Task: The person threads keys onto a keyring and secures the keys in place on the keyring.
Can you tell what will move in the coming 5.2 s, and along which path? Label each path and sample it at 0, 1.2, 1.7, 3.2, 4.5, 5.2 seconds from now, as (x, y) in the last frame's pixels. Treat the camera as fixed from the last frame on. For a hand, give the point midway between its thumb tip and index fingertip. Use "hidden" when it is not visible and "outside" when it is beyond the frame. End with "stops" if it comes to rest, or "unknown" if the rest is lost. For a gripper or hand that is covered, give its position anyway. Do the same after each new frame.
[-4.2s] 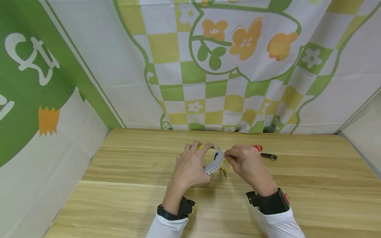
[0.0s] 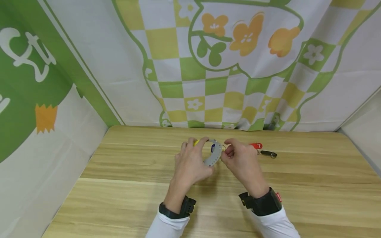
key with yellow tag: (224, 149) (222, 144) (221, 149) (222, 158) (223, 157) (223, 155)

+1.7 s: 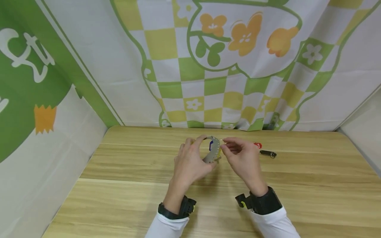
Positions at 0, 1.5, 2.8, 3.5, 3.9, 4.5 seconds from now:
key with yellow tag: (220, 149) (221, 158) stops

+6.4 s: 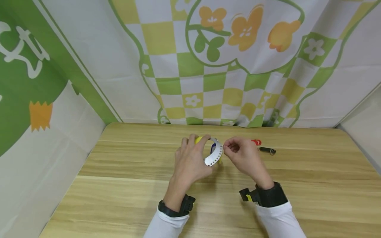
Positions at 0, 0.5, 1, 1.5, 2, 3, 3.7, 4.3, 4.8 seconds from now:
gray perforated keyring with yellow handle: (214, 153) (212, 154) (213, 154) (214, 155) (212, 157) (211, 155) (207, 150) (206, 147) (205, 146)
key with yellow tag: (220, 158) (220, 159) (220, 159) (221, 159) (219, 161) (220, 154) (216, 150) (215, 144) (215, 144)
left hand: (205, 150) (203, 151) (204, 151) (203, 152) (203, 154) (201, 153) (199, 149) (199, 144) (200, 143)
right hand: (218, 147) (217, 146) (218, 149) (219, 150) (217, 152) (216, 148) (242, 138) (262, 147) (264, 149)

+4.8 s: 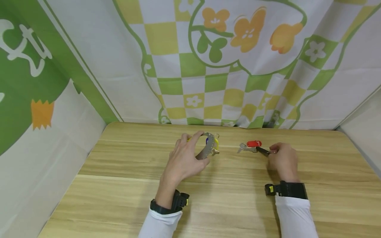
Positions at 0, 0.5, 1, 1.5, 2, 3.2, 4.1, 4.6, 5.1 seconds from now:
key with yellow tag: (216, 145) (215, 146) (215, 149) (216, 150) (217, 150) stops
key with black tag: (263, 151) (251, 144) (234, 151) (229, 151) (225, 153) (222, 158) (221, 159) stops
right hand: (264, 150) (248, 137) (229, 139) (224, 141) (222, 143) (219, 149) stops

